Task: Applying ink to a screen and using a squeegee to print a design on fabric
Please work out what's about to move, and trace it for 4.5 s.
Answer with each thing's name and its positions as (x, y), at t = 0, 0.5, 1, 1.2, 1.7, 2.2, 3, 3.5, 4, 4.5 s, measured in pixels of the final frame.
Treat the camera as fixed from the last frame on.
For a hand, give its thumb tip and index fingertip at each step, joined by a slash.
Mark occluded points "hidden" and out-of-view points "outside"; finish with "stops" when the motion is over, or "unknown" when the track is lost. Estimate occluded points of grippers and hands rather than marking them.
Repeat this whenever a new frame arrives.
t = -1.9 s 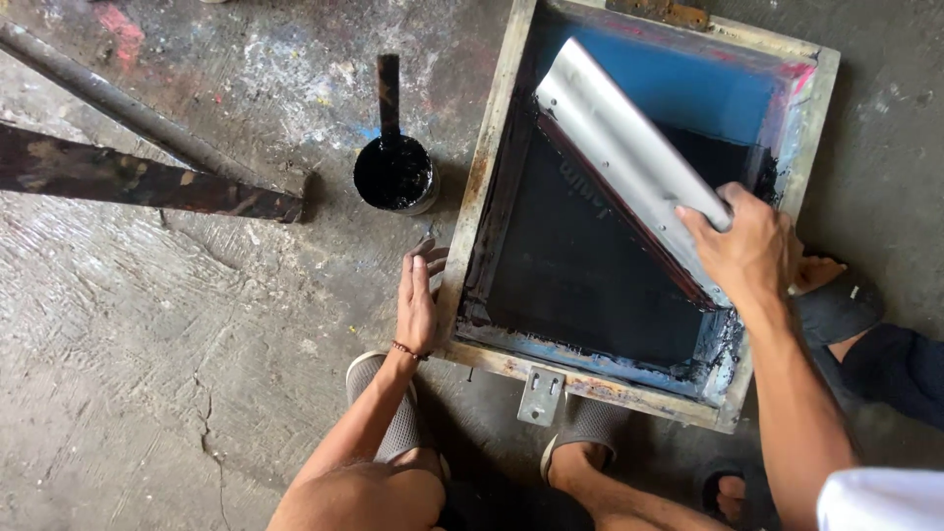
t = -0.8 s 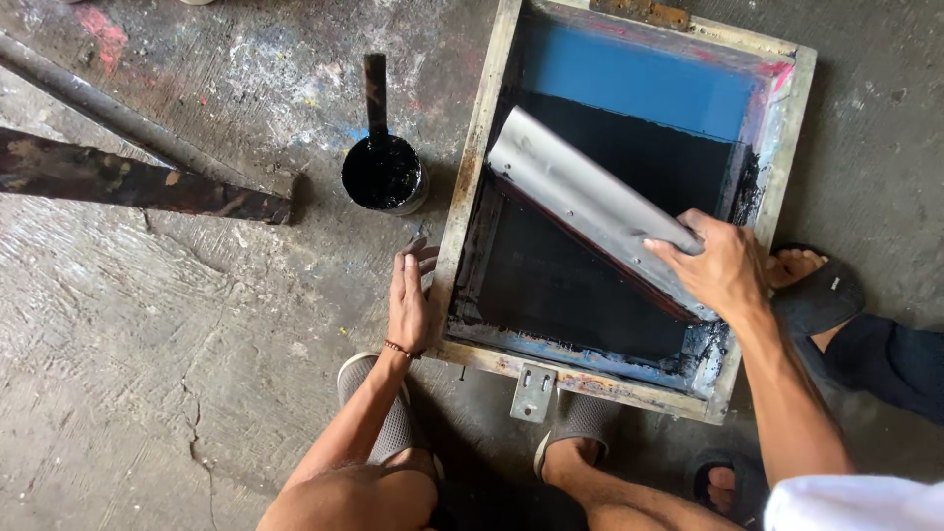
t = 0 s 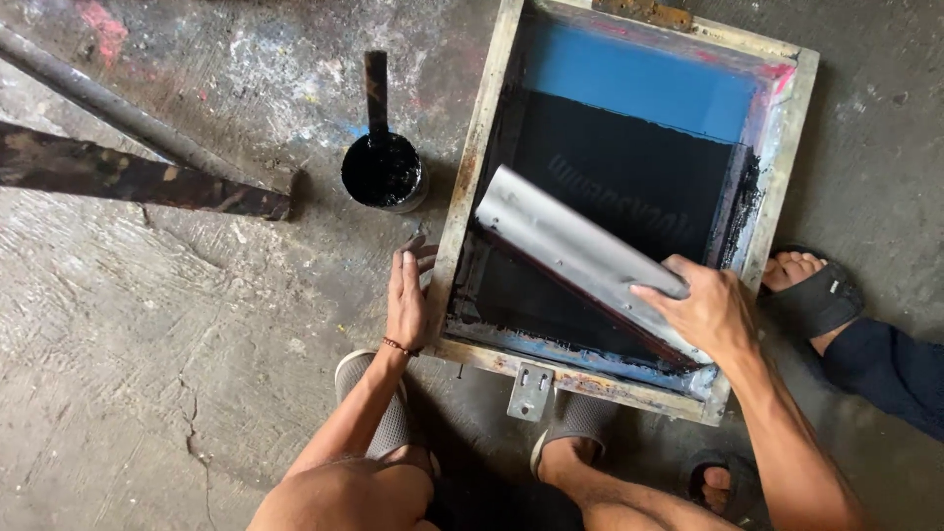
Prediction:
metal-handled squeegee: (593, 267) (584, 304) (586, 302) (591, 265) (585, 223) (548, 230) (556, 260) (557, 217) (582, 205) (576, 170)
black ink cup with stirring stick: (383, 173) (383, 173) (383, 173) (383, 173) (382, 174) (395, 186) (398, 193) (400, 201) (382, 193) (423, 210)
left hand: (407, 254)/(423, 238) (409, 257)/(424, 240) (396, 254)/(416, 238) (412, 233)/(364, 210) (425, 196)/(327, 170) (434, 218)/(338, 173) (422, 221)/(338, 179) (435, 229)/(349, 183) (419, 225)/(325, 185) (447, 245)/(380, 202)
right hand: (639, 282)/(659, 279) (631, 315)/(647, 304) (641, 320)/(651, 309) (653, 310)/(666, 300) (651, 286)/(668, 284) (633, 255)/(638, 254) (672, 283)/(661, 266) (642, 287)/(661, 256) (661, 287)/(684, 269) (638, 263)/(668, 257)

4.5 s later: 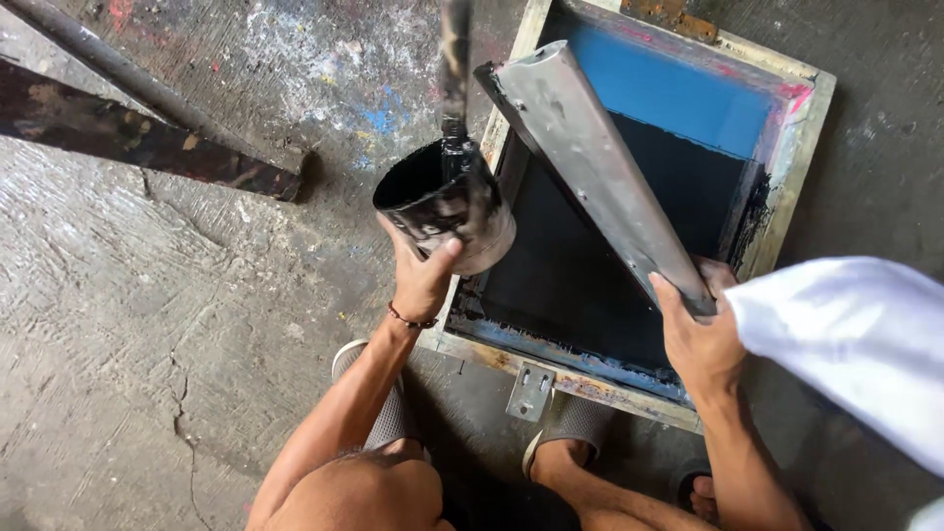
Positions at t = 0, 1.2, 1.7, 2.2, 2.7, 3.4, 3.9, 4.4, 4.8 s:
metal-handled squeegee: (597, 177) (593, 219) (638, 187) (594, 206) (618, 211) (637, 165) (637, 189) (624, 190) (616, 239)
black ink cup with stirring stick: (443, 205) (435, 173) (389, 172) (393, 185) (402, 185) stops
left hand: (462, 242)/(396, 194) (479, 214)/(377, 181) (419, 196)/(345, 173) (421, 222)/(338, 185) (414, 268)/(396, 242) (445, 261)/(429, 241) stops
right hand: (653, 274)/(682, 270) (654, 288)/(681, 333) (695, 256)/(723, 241) (659, 249)/(673, 237) (665, 270)/(673, 250) (672, 192)/(688, 167) (683, 213)/(693, 185) (675, 218)/(689, 188) (659, 274)/(671, 234)

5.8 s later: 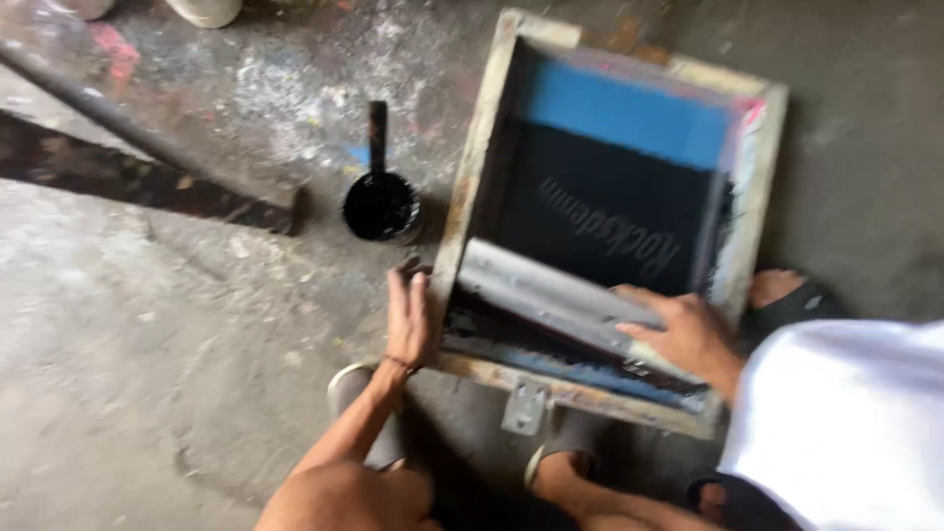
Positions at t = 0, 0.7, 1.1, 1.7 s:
metal-handled squeegee: (575, 313) (568, 327) (581, 324) (519, 267)
left hand: (416, 278)/(415, 262) (415, 275)/(414, 261) (402, 273)/(403, 258) (407, 245)/(328, 228)
right hand: (626, 334)/(620, 295) (617, 334)/(615, 300) (638, 336)/(629, 293) (580, 286)/(567, 261)

